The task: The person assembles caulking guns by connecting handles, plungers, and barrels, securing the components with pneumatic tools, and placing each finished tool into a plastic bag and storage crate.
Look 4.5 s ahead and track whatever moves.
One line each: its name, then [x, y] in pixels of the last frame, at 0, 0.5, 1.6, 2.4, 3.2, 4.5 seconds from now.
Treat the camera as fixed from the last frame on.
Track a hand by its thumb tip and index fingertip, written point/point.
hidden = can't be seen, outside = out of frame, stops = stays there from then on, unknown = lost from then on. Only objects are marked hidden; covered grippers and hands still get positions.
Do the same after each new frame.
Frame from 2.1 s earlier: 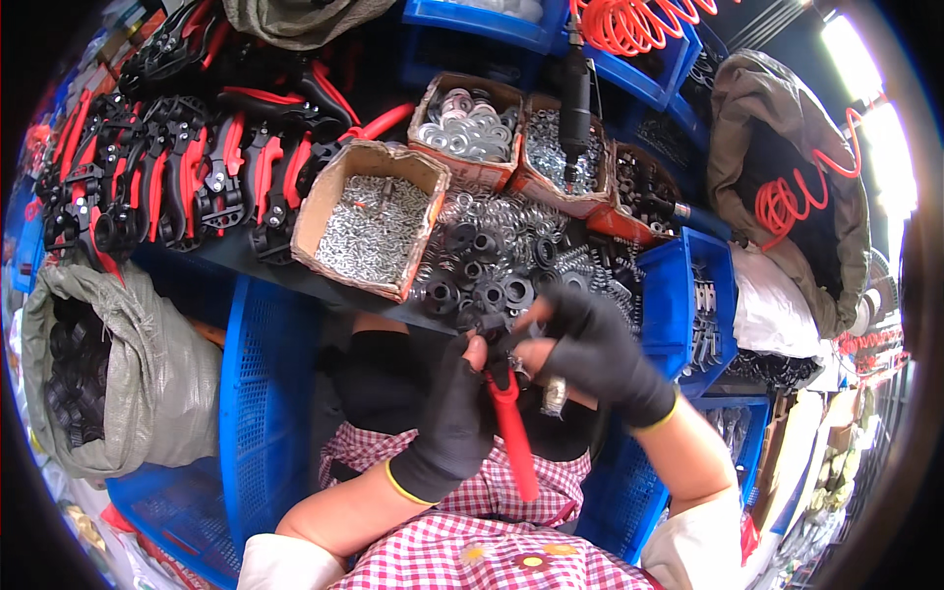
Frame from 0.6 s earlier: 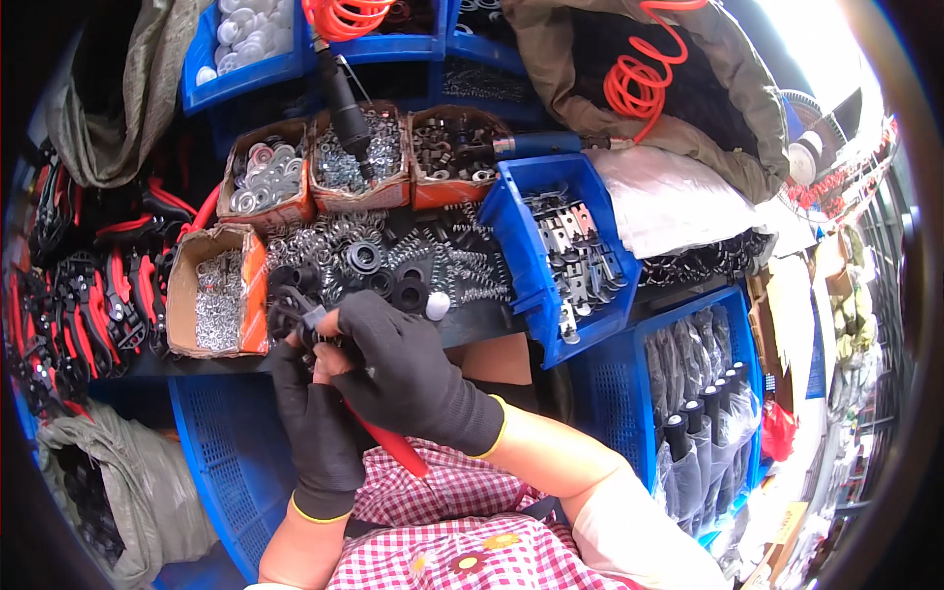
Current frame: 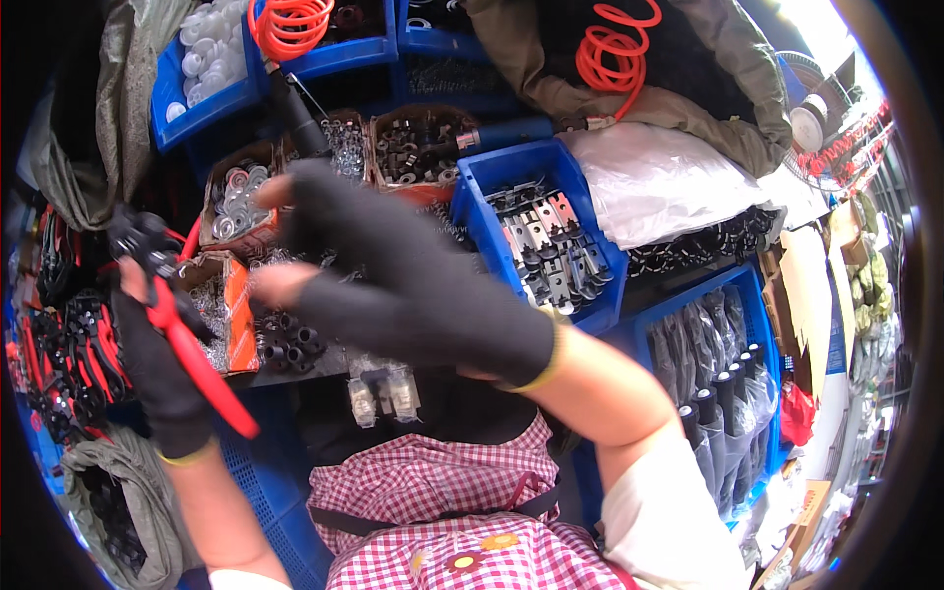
black caulking gun handle with red trigger: [162, 295] [131, 254] [265, 368] [213, 335] [124, 277] [392, 341]
flat metal plate with a hole: hidden hidden [289, 412] [189, 318] hidden [427, 310]
left hand: [132, 272]/[156, 243] [140, 249]/[129, 230] [275, 389]/[254, 340] [193, 333]/[212, 310] [121, 274]/[109, 253] [424, 338]/[408, 270]
right hand: [289, 283]/[291, 207] [603, 267]/[600, 245] [341, 461]/[307, 442] [227, 400]/[206, 379] [223, 392]/[210, 364] [743, 463]/[758, 443]

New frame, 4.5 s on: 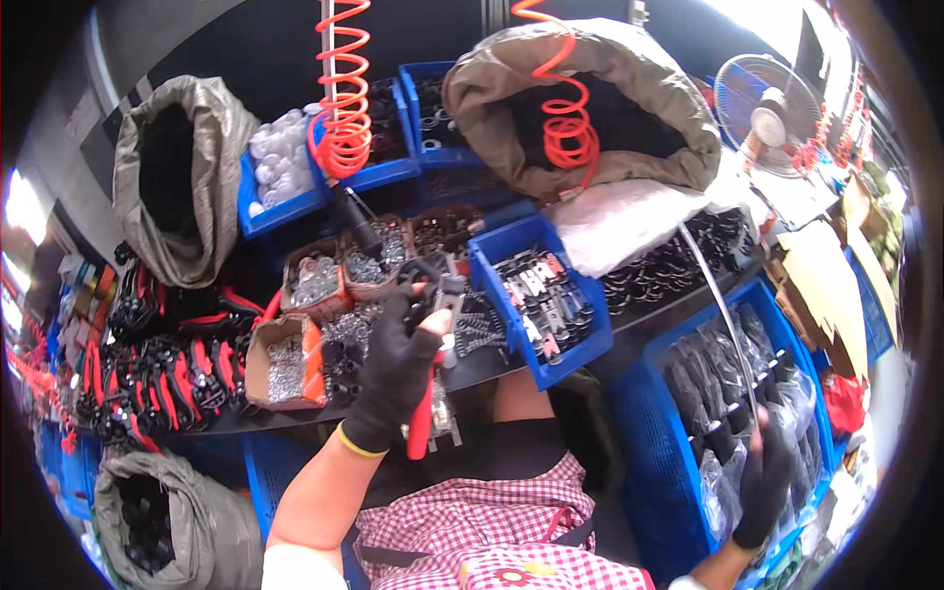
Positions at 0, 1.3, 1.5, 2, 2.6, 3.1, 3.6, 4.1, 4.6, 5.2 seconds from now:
black caulking gun handle with red trigger: [428, 324] [297, 262] [294, 263] [305, 252] [337, 241] [284, 314] [440, 438] [458, 452] [433, 446] [433, 446]
steel plunger rod: [727, 324] [357, 337] [355, 340] [350, 339] [362, 360] [365, 398] hidden hidden hidden hidden
left hand: [445, 316]/[437, 288] [301, 296]/[286, 249] [301, 295]/[283, 251] [312, 287]/[285, 233] [334, 296]/[294, 221] [294, 375]/[248, 320] [460, 488]/[467, 468] [462, 512]/[463, 501] [150, 520]/[134, 516] [151, 519]/[137, 509]
right hand: [756, 433]/[766, 411] [442, 232]/[425, 233] [438, 232]/[429, 231] [347, 223]/[335, 224] [328, 233]/[314, 221] [425, 453]/[421, 453] [461, 469]/[460, 467] [431, 308]/[424, 309] [436, 309]/[422, 303] [439, 430]/[424, 413]

